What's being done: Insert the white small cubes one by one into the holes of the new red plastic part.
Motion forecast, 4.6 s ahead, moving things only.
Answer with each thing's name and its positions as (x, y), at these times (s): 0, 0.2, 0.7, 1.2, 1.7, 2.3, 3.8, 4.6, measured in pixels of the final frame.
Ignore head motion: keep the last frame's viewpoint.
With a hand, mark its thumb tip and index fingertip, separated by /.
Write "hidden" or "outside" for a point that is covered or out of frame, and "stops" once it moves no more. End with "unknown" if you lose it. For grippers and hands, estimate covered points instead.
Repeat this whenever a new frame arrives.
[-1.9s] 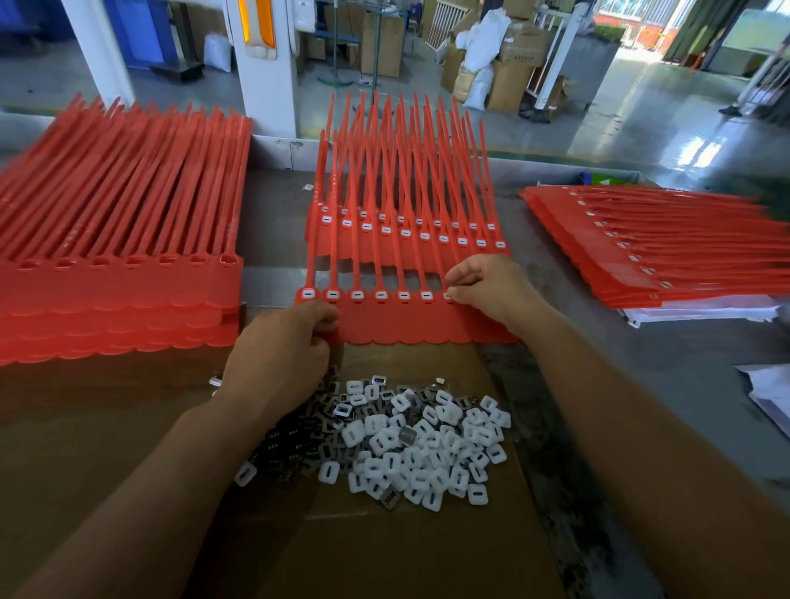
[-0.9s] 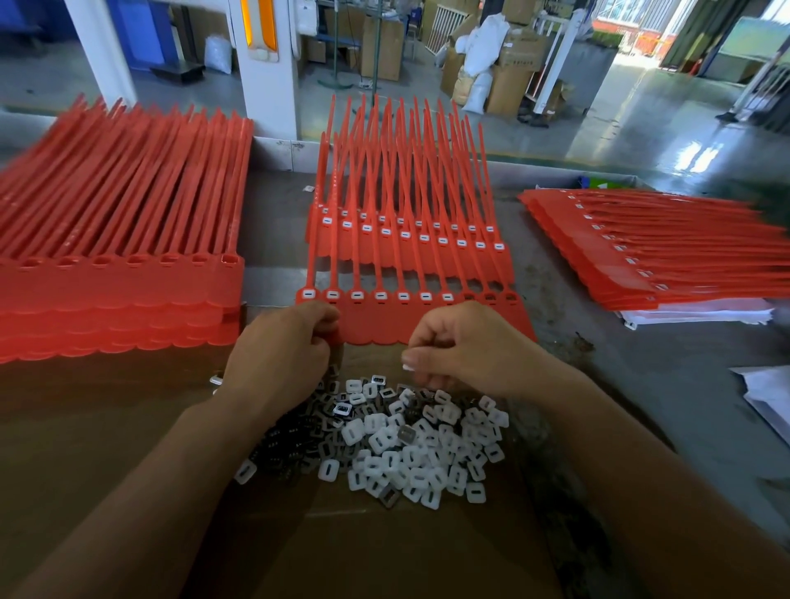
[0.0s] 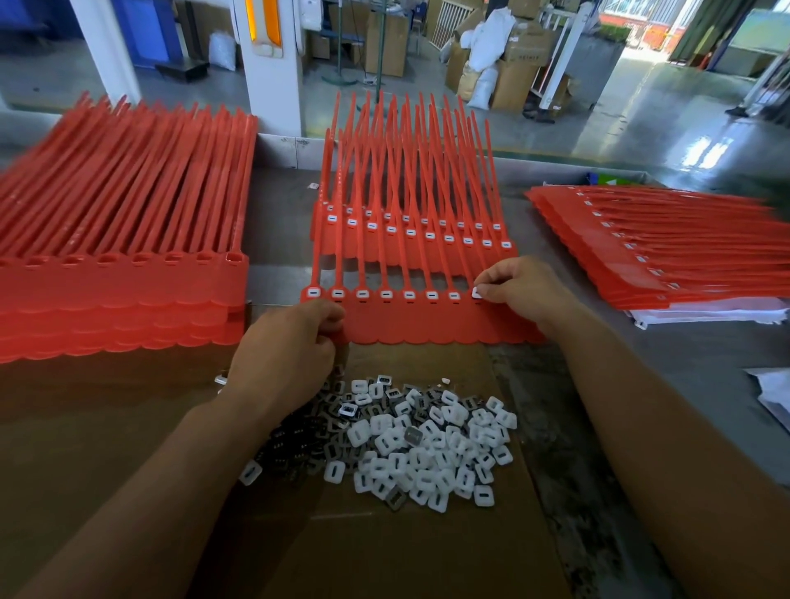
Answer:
small white plastic insert: hidden hidden hidden hidden hidden (442, 392) (497, 295) (495, 295)
right hand: (473, 287)/(470, 287) (471, 289)/(470, 288) (467, 298)/(470, 280) (473, 293)/(478, 278) (461, 285)/(464, 285) (429, 391)/(435, 387) (492, 292)/(489, 288) (490, 303)/(494, 279)

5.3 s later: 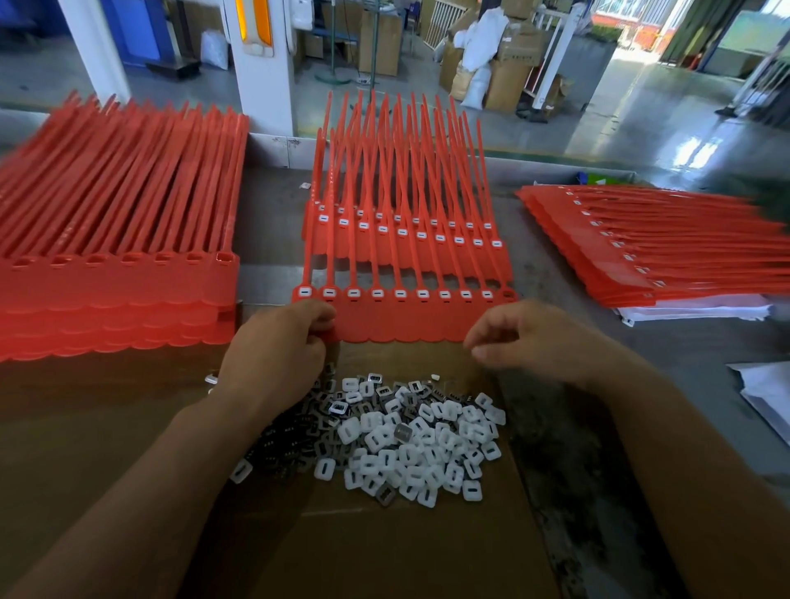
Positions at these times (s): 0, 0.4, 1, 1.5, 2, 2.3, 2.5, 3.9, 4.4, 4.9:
red plastic seal strip: (402, 289) (402, 289) (402, 289) (402, 289) (402, 289) (402, 289) (402, 289) (403, 289) (403, 283) (405, 247)
small white plastic insert: (444, 294) (444, 294) (444, 294) (444, 294) (444, 294) (444, 294) (444, 294) (444, 294) (442, 285) (445, 251)
small white plastic insert: (465, 294) (465, 294) (465, 294) (465, 294) (465, 294) (465, 294) (465, 294) (465, 294) (465, 281) (467, 250)
small white plastic insert: (486, 294) (486, 294) (486, 294) (486, 294) (486, 294) (486, 294) (486, 294) (486, 294) (488, 275) (492, 248)
small white plastic insert: hidden (472, 391) (471, 383) (511, 289) (508, 295) (507, 295) (506, 294) (508, 293) (512, 268) (517, 245)
left hand: (305, 329)/(334, 299) (308, 329)/(334, 298) (307, 328)/(333, 296) (305, 329)/(334, 297) (305, 330)/(334, 306) (303, 331)/(334, 303) (303, 331)/(334, 303) (305, 329)/(334, 302) (306, 328)/(333, 295) (317, 320)/(331, 275)
right hand: (464, 355)/(463, 351) (466, 381)/(461, 382) (461, 380)/(462, 373) (504, 286)/(504, 278) (504, 291)/(498, 290) (504, 293)/(500, 290) (503, 294)/(500, 290) (499, 303)/(505, 294) (504, 307)/(500, 285) (502, 283)/(503, 261)

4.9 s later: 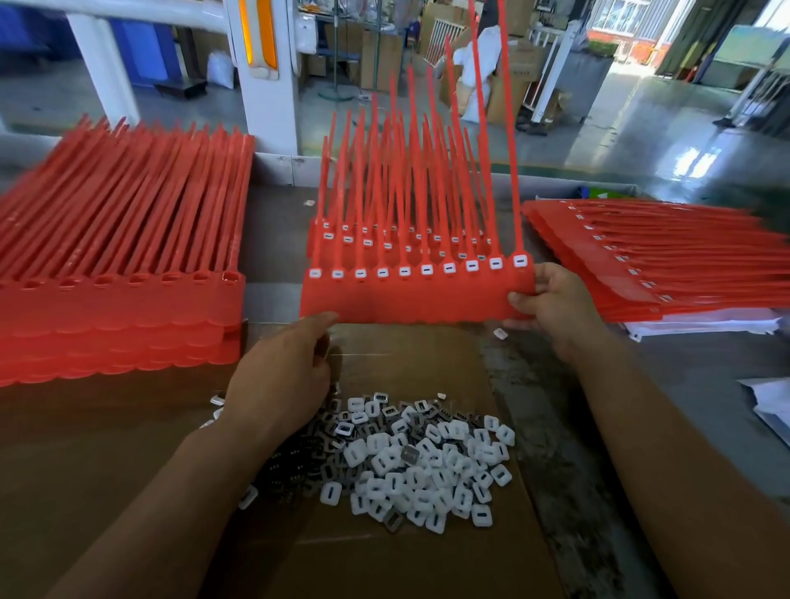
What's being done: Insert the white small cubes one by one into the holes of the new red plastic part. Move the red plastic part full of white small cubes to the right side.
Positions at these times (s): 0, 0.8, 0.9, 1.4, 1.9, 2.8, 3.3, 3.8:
red plastic seal strip: (410, 264) (408, 241) (409, 235) (404, 240) (404, 239) (405, 226) stops
small white plastic insert: (449, 267) (446, 251) (447, 247) (437, 250) (437, 246) (438, 232) stops
small white plastic insert: (472, 266) (468, 251) (467, 248) (456, 251) (455, 247) (456, 232) stops
small white plastic insert: (496, 263) (490, 251) (489, 249) (476, 252) (475, 248) (474, 233) stops
small white plastic insert: (521, 261) (512, 251) (512, 249) (496, 249) (493, 249) (491, 232) stops
left hand: (322, 338)/(336, 294) (323, 340)/(339, 298) (324, 339)/(340, 303) (319, 342)/(343, 307) (316, 342)/(343, 314) (320, 350)/(344, 340) (319, 350)/(312, 348) (314, 348)/(310, 346)
right hand: (507, 299)/(508, 276) (495, 284)/(494, 265) (493, 282)/(494, 261) (488, 269)/(499, 267) (445, 289)/(440, 288) (256, 284)/(289, 303) (192, 319)/(239, 304) (216, 295)/(237, 287)

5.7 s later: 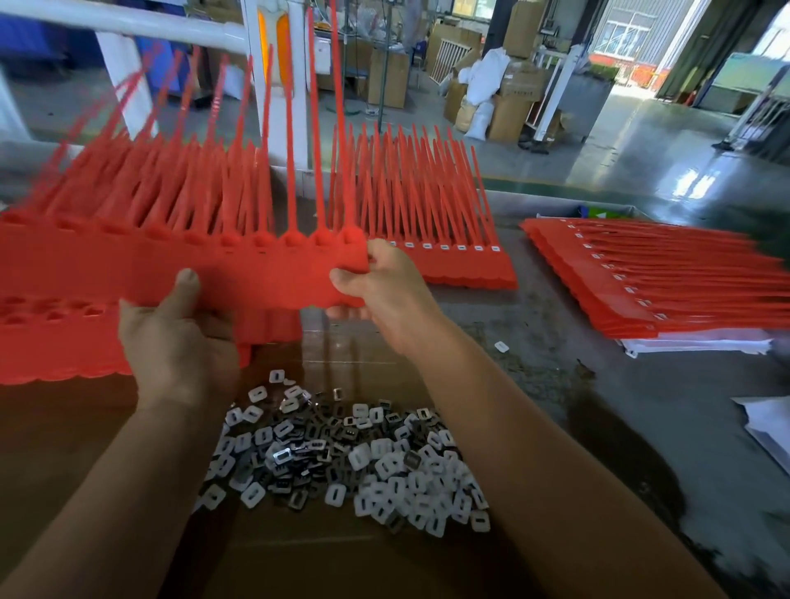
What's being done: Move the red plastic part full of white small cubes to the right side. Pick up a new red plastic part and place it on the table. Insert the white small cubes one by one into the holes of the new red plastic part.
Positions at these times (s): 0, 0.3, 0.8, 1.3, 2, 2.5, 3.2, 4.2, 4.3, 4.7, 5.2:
red plastic seal strip: (197, 231) (326, 221) (424, 296) (419, 315) stops
small metal clip: hidden hidden hidden hidden hidden (377, 404) (385, 386) (328, 311) stops
left hand: (195, 270)/(174, 253) (273, 277)/(266, 277) (328, 317)/(354, 308) (326, 338)/(310, 290) (316, 354)/(354, 328) (320, 356)/(352, 328) (323, 354)/(354, 328) (329, 366)/(362, 336) (328, 366)/(361, 336) (328, 366)/(359, 344) (329, 359)/(359, 340)
right hand: (326, 275)/(334, 253) (429, 289)/(442, 254) (512, 340)/(521, 315) (505, 353)/(517, 338) (397, 377)/(392, 376) (370, 395)/(369, 393) (382, 384)/(372, 383) (327, 306)/(329, 308) (329, 306)/(328, 306) (326, 312)/(320, 305) (349, 312)/(345, 305)

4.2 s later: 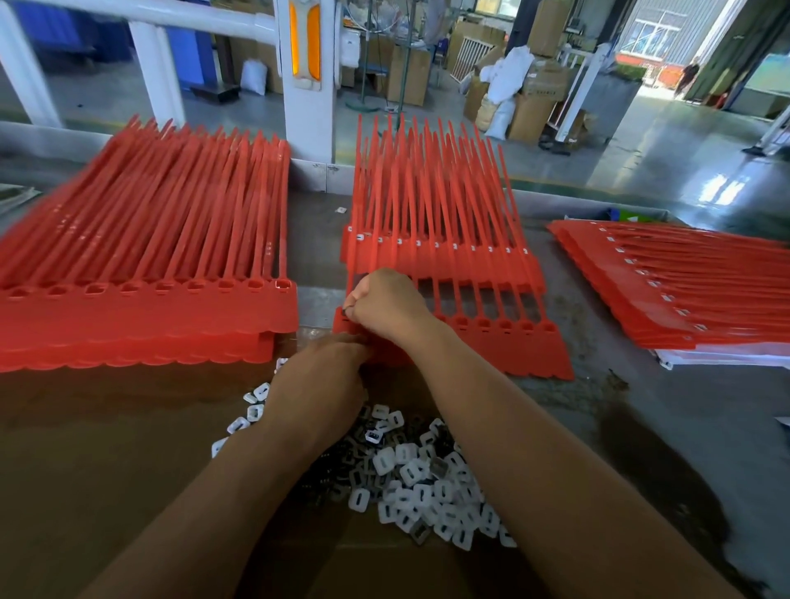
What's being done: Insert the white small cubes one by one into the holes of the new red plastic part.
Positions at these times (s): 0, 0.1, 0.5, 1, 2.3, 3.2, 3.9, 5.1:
small metal clip: hidden hidden hidden hidden (420, 403) (369, 311) stops
right hand: (349, 303)/(351, 305) (351, 303)/(349, 303) (348, 309)/(342, 301) (374, 310)/(371, 303) (412, 398)/(415, 398) (368, 302)/(367, 309) (372, 302)/(369, 305) (434, 416)/(437, 409)

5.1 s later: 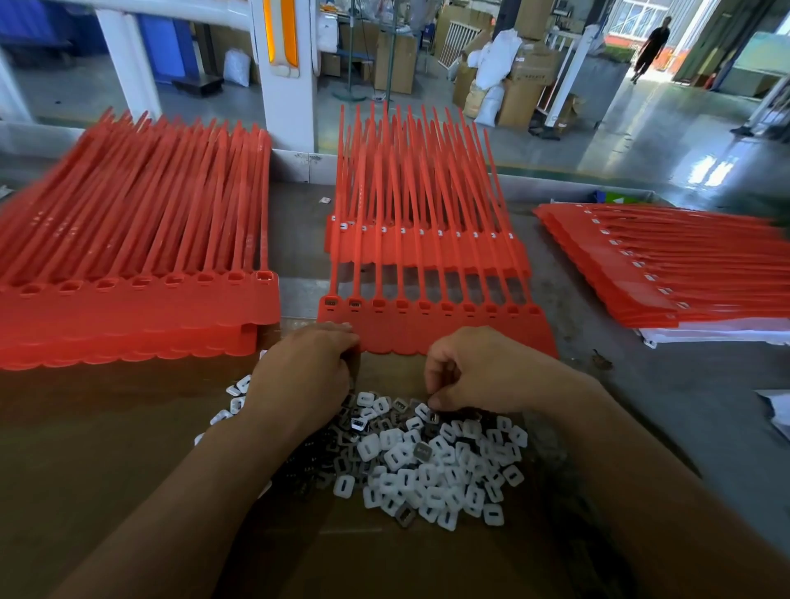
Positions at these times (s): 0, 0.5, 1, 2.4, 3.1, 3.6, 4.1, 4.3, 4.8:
small metal clip: (432, 405) (414, 329) (387, 294) (380, 303) stops
small metal clip: hidden hidden hidden hidden (434, 404) (440, 396) (437, 388) (429, 377) (403, 294)
right hand: (420, 402)/(422, 395) (403, 324)/(405, 332) (387, 290)/(381, 287) (378, 305)/(375, 302) (429, 407)/(424, 401) (431, 387)/(423, 391) (430, 382)/(425, 384) (430, 380)/(427, 382) (406, 289)/(400, 297)

